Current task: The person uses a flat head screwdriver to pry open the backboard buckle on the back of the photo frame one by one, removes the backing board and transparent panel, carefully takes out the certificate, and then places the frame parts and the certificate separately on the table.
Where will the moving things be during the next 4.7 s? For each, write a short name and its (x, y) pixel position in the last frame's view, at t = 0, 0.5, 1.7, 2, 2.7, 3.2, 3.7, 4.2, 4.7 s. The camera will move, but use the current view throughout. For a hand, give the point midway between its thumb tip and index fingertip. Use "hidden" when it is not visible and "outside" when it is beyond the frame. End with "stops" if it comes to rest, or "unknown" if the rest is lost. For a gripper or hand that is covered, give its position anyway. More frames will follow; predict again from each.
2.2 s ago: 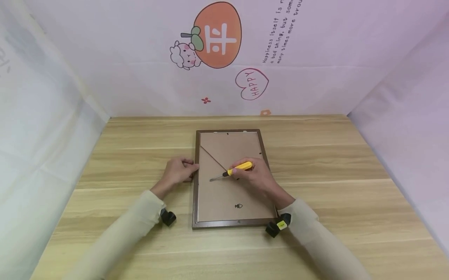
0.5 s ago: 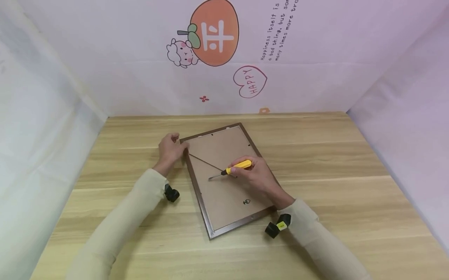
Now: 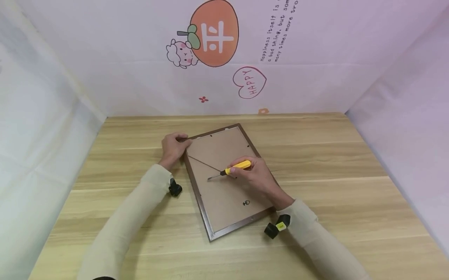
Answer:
yellow-handled flat head screwdriver: (232, 170) (233, 169) (232, 168) (231, 169) (232, 167) (228, 165) (224, 164) (221, 162) (217, 162)
brown wooden photo frame: (226, 177) (228, 178) (232, 173) (232, 172) (238, 170) stops
tan backing board with stand: (226, 177) (228, 178) (232, 173) (232, 172) (238, 170) stops
left hand: (194, 139) (191, 143) (181, 170) (183, 177) (191, 190) (192, 194) (192, 185) (194, 174) (195, 175)
right hand: (235, 169) (236, 169) (234, 169) (234, 168) (235, 165) (231, 164) (227, 163) (223, 162) (220, 162)

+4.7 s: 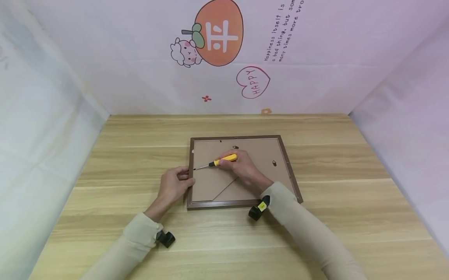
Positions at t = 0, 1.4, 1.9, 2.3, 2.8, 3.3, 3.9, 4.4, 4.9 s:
yellow-handled flat head screwdriver: (220, 162) (205, 157) (193, 158) (197, 157) (204, 156) (218, 152) (233, 154) stops
left hand: (197, 174) (198, 174) (198, 173) (198, 174) (197, 174) (194, 164) (213, 139) stops
right hand: (223, 162) (203, 156) (191, 162) (195, 160) (200, 158) (217, 150) (235, 151) stops

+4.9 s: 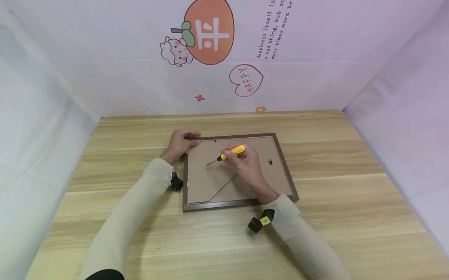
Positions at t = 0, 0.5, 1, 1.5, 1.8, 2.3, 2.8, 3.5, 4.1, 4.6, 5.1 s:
yellow-handled flat head screwdriver: (228, 154) (229, 154) (228, 155) (229, 155) (229, 155) (228, 154) (224, 160) (222, 165) (222, 166) (217, 166) (206, 168)
left hand: (205, 138) (202, 143) (193, 159) (191, 171) (191, 176) (193, 181) (196, 187) stops
right hand: (230, 152) (231, 152) (230, 152) (231, 152) (231, 151) (230, 151) (227, 157) (226, 161) (225, 163) (220, 162) (203, 166)

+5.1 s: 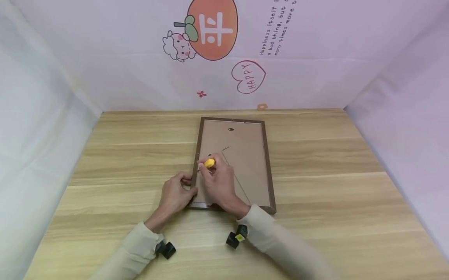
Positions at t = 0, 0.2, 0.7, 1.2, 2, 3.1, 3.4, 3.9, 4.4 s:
yellow-handled flat head screwdriver: (208, 164) (203, 163) (214, 161) (199, 163) (222, 162) (304, 150) (309, 155) (316, 155) (335, 150)
right hand: (205, 163) (200, 163) (213, 158) (196, 164) (226, 160) (310, 150) (315, 157) (324, 158) (340, 155)

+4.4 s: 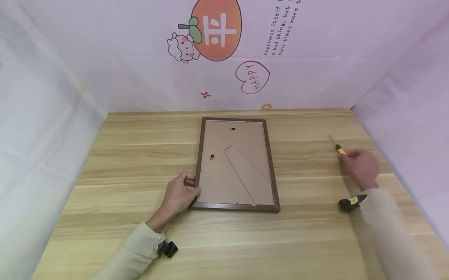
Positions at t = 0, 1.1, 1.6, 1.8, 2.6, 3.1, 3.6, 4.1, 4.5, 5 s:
brown wooden photo frame: (235, 162) (235, 162) (235, 163) (235, 163) (234, 164) (233, 171) (234, 181) (235, 186) (234, 181) (233, 169)
tan backing board with stand: (235, 162) (235, 162) (235, 162) (235, 162) (234, 164) (233, 171) (234, 181) (235, 186) (234, 181) (233, 169)
left hand: (202, 185) (202, 185) (202, 185) (202, 185) (201, 183) (181, 155) (185, 147) (192, 156) (188, 158) (183, 165)
right hand: (347, 156) (358, 152) (326, 149) (306, 152) (274, 166) (272, 165) (269, 164) (269, 164) (288, 156) (291, 159)

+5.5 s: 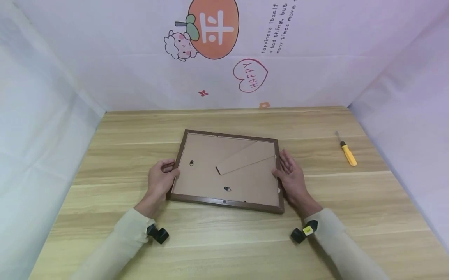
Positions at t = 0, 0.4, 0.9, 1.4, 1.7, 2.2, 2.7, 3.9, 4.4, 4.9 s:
brown wooden photo frame: (229, 169) (228, 178) (229, 182) stops
tan backing board with stand: (229, 169) (228, 178) (229, 180) (228, 180) (228, 180) (228, 180) (225, 175) (229, 180) stops
right hand: (283, 160) (283, 159) (281, 161) (242, 178) (226, 182) (224, 182) (224, 177) (239, 167) (245, 165) (235, 175)

